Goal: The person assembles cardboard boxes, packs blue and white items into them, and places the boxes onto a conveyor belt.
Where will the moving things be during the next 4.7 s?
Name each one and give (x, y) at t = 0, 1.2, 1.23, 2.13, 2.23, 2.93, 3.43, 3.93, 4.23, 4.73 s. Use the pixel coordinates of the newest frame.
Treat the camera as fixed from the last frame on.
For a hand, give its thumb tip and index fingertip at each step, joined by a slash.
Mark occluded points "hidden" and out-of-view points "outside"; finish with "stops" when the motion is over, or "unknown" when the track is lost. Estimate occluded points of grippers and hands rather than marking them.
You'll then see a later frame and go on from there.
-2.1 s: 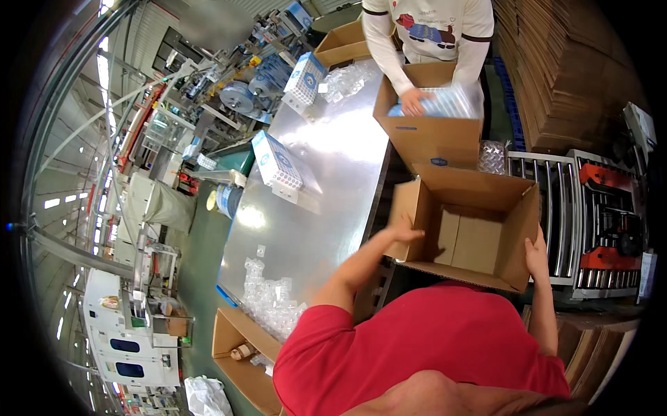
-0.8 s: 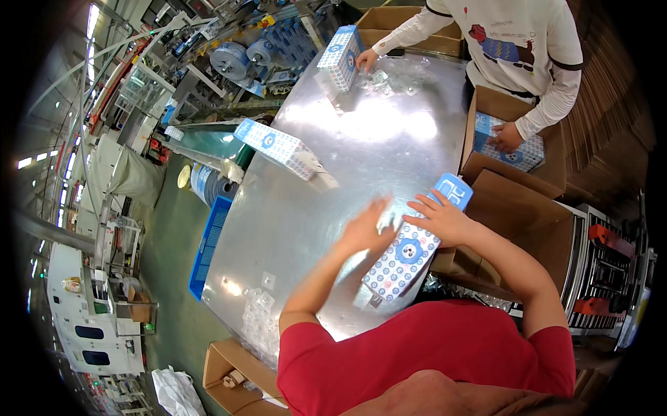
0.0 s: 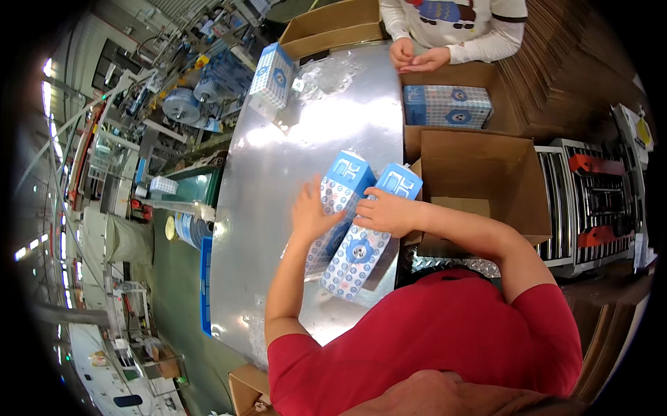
blue and white tissue pack: (370, 234) (473, 213) (469, 213) (467, 220) (467, 220) (467, 220) (467, 220) (467, 220) (467, 220) hidden
blue and white tissue pack: (338, 208) (467, 251) (465, 250) (451, 252) (451, 252) (451, 252) (451, 252) (451, 252) hidden hidden
blue and white tissue pack: (164, 185) (164, 185) (164, 185) (301, 179) (324, 189) (345, 209) (357, 219) (552, 193) (575, 212) (465, 211)
blue and white tissue pack: hidden hidden hidden (183, 176) (183, 176) (230, 181) (324, 199) (398, 157) (479, 241) (469, 260)
left hand: (330, 206)/(318, 179) (439, 272)/(439, 261) (443, 270)/(443, 260) (318, 205)/(314, 191) (347, 237)/(346, 222) (251, 168)/(243, 167) (304, 242)/(296, 229) (357, 209)/(345, 171) (457, 264)/(476, 235) (462, 244)/(455, 242)
right hand: (385, 225)/(362, 218) (479, 226)/(456, 210) (476, 229)/(453, 212) (413, 218)/(395, 210) (390, 207)/(363, 203) (380, 226)/(340, 218) (373, 227)/(338, 218) (572, 222)/(563, 192) (577, 245)/(571, 226) (475, 213)/(455, 200)

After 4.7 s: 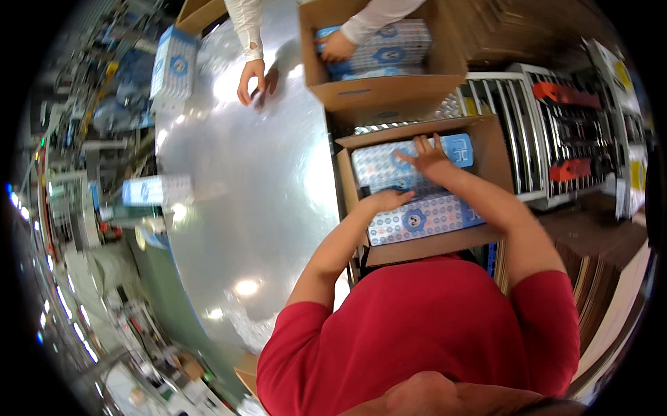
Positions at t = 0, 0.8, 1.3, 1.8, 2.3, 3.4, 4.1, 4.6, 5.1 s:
brown cardboard box: (422, 189) (422, 189) (422, 189) (422, 189) (422, 189) (419, 179) (427, 166) stops
blue and white tissue pack: (412, 163) (403, 153) stops
blue and white tissue pack: hidden hidden hidden hidden hidden (129, 204) (171, 201) (231, 194) (283, 192)
clear plastic adhesive hooks: hidden (286, 321) (286, 269) (288, 269) (286, 247) hidden hidden hidden hidden
left hand: (414, 200)/(408, 194) (293, 316)/(280, 323) (289, 296)/(277, 295) (296, 279)/(273, 282) (288, 246)/(286, 250) (315, 191)/(310, 178) (225, 175)/(204, 168) (273, 206)/(262, 196) (303, 180)/(272, 155)
right hand: (425, 160)/(399, 150) (411, 181)/(388, 161) (420, 173)/(409, 156) (403, 169)/(391, 157) (437, 187)/(419, 168) (502, 183)/(504, 171) (502, 172)/(507, 157) stops

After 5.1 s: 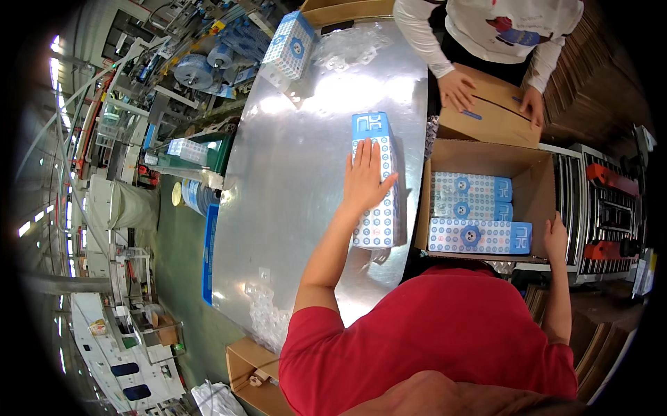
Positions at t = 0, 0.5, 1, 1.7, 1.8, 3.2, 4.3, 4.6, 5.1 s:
brown cardboard box: (488, 201) (490, 206) (489, 201) (489, 201) (489, 201) (500, 203) (523, 206) (507, 199) (601, 197)
blue and white tissue pack: (373, 179) (376, 179) (378, 179) (470, 162) (565, 183) (490, 176) hidden hidden hidden
blue and white tissue pack: (188, 151) (188, 151) (291, 158) (351, 177) (443, 143) (490, 237) hidden hidden hidden
left hand: (393, 175)/(374, 144) (358, 137)/(349, 126) (303, 180)/(302, 173) (347, 184)/(345, 148) (367, 182)/(363, 144) (458, 185)/(450, 163) (497, 173)/(498, 162) (457, 187)/(452, 169) (549, 189)/(536, 171)
right hand: (549, 222)/(556, 211) (549, 228)/(557, 212) (385, 169)/(364, 166) (529, 210)/(533, 143) (590, 211)/(591, 173) (529, 224)/(547, 193) (525, 221)/(560, 205) (525, 197)/(543, 200) (588, 181)/(596, 175)

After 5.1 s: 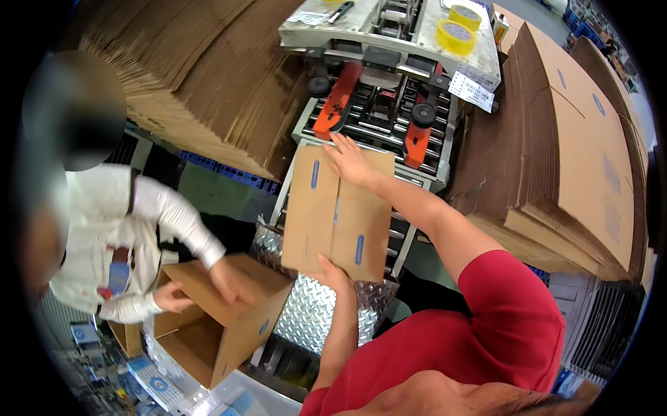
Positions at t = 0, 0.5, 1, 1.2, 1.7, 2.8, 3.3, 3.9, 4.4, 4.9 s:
brown cardboard box: (338, 213) (375, 98) (406, 115) (406, 115) (406, 115) hidden hidden hidden hidden hidden
brown cardboard box: (584, 146) (584, 146) (583, 144) (584, 138) (592, 140) (505, 236) (328, 258) (354, 368) outside (297, 403)
left hand: (320, 254)/(298, 258) (329, 136)/(306, 142) (352, 326)/(347, 320) (341, 331)/(336, 323) (370, 338)/(370, 325) (373, 295)/(381, 286) (298, 367)/(289, 358) (289, 398)/(271, 385) outside outside/(261, 411)
right hand: (330, 168)/(326, 149) (370, 201)/(363, 183) (543, 196)/(547, 170) (530, 176)/(533, 161) (542, 167)/(548, 130) (422, 350)/(419, 346) (487, 228)/(487, 211) (379, 329)/(357, 325) (378, 407)/(376, 393) (285, 391)/(272, 390)

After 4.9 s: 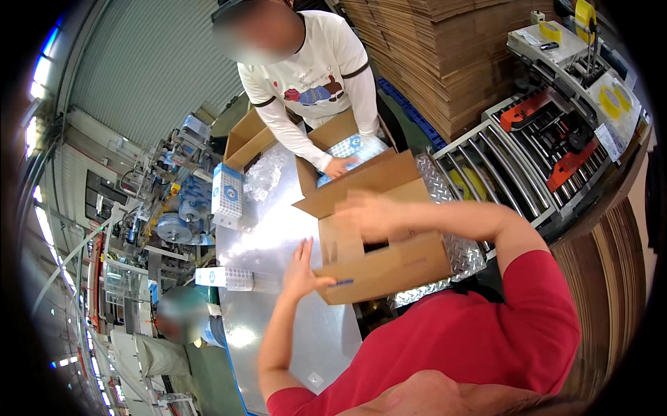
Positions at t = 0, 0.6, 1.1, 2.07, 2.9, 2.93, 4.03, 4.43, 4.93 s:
brown cardboard box: (377, 231) (461, 206) (402, 219) (433, 217) (390, 236) stops
blue and white tissue pack: (224, 278) (224, 278) (224, 278) (224, 278) (266, 271) (272, 270) (437, 161) (487, 175) (378, 234)
blue and white tissue pack: hidden (182, 286) (182, 286) (182, 286) (182, 286) (182, 286) (257, 247) (380, 223) (419, 263)
left hand: (333, 281)/(312, 248) (381, 266)/(391, 266) (448, 253)/(431, 238) (405, 270)/(403, 275) (276, 274)/(263, 260) (263, 270)/(249, 260) (270, 265)/(273, 252) (376, 269)/(371, 231) (413, 289)/(401, 267)
right hand: (363, 234)/(354, 227) (498, 180)/(499, 171) (502, 200)/(489, 205) (492, 205)/(481, 188) (341, 261)/(304, 251) (337, 265)/(298, 258) (499, 175)/(483, 173) (517, 191)/(502, 180) (410, 231)/(381, 231)

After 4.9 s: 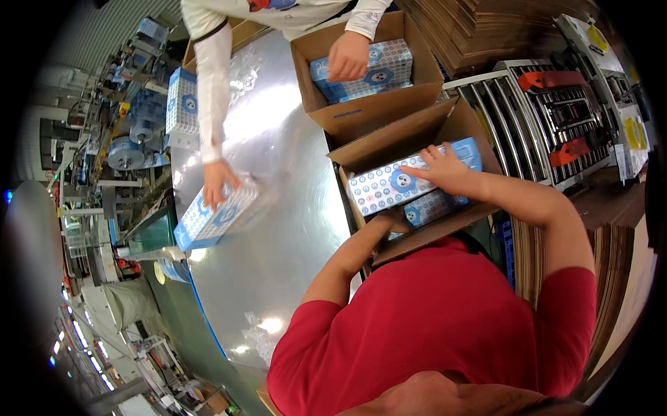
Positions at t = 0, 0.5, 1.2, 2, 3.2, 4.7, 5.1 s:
blue and white tissue pack: (429, 208) (411, 215) stops
clear plastic adhesive hooks: hidden hidden (301, 305) (290, 290) (286, 272) (306, 287) (313, 291)
left hand: (414, 233)/(399, 203) (315, 300)/(299, 296) (314, 322)/(296, 330) (299, 286)/(292, 288) (285, 271)/(285, 274) (299, 290)/(297, 291) (313, 293)/(306, 293)
right hand: (434, 174)/(403, 168) (442, 200)/(414, 182) (433, 187)/(424, 178) (437, 185)/(425, 174) (489, 161)/(477, 150) (480, 170)/(472, 161) (480, 171)/(472, 162)

